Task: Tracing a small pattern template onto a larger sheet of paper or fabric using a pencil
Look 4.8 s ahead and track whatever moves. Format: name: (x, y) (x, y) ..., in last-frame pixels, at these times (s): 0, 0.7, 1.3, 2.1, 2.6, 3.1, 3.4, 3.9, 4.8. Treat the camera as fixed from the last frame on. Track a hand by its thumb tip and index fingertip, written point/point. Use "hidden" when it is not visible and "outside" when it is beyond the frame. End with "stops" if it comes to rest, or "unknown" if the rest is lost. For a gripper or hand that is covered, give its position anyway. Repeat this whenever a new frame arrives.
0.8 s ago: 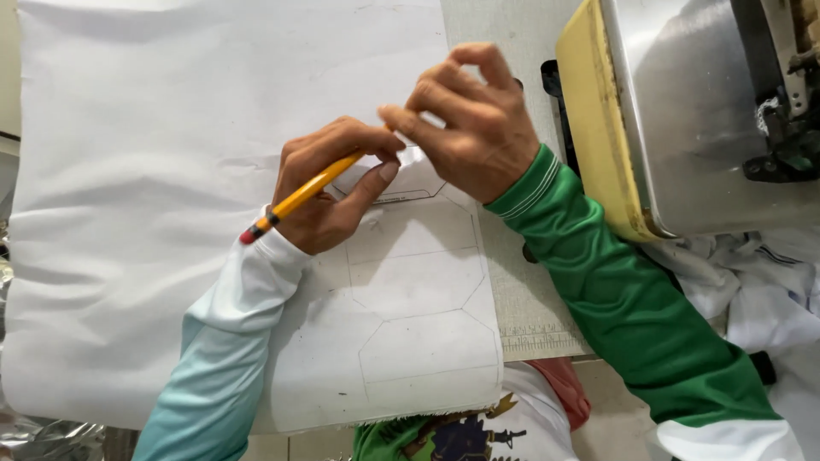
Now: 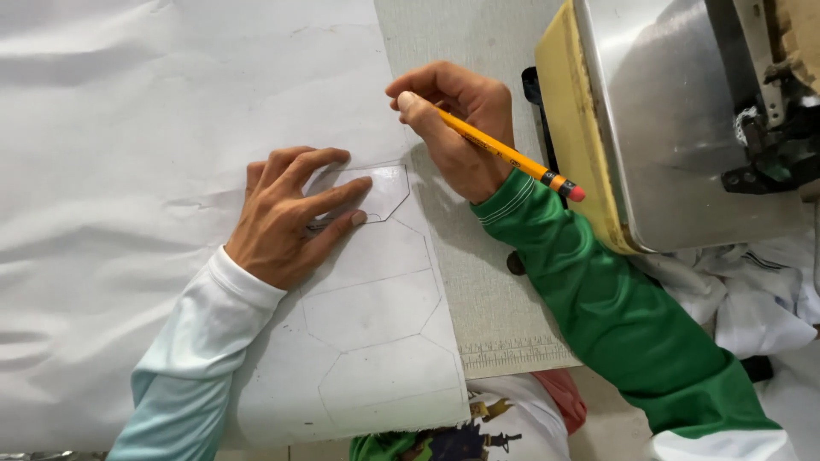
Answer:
yellow pencil with red eraser: (492, 145) (446, 173) (451, 174) (457, 179) (452, 182) stops
right hand: (407, 97)/(389, 96) (411, 152)/(422, 141) (405, 161)/(421, 141) (414, 156)/(420, 143) (405, 165)/(420, 144) stops

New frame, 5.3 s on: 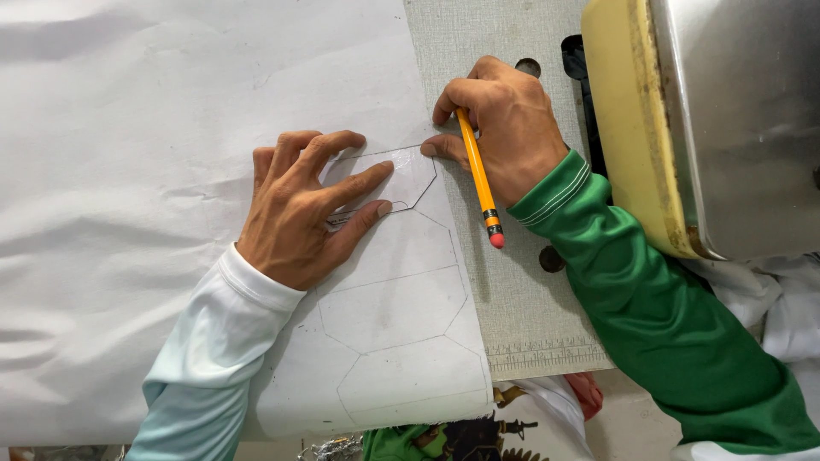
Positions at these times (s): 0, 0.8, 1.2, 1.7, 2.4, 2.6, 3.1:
yellow pencil with red eraser: (477, 166) (475, 170) (473, 170) (472, 169) (507, 98) (487, 123) (485, 125)
left hand: (388, 200)/(388, 176) (388, 202)/(388, 175) (389, 202)/(387, 175) (389, 202)/(387, 174) (385, 201)/(408, 191) stops
right hand: (424, 148)/(442, 124) (426, 155)/(440, 127) (425, 155)/(439, 127) (424, 155)/(438, 129) (407, 150)/(405, 150) (400, 177)/(441, 178) (409, 178)/(441, 178)

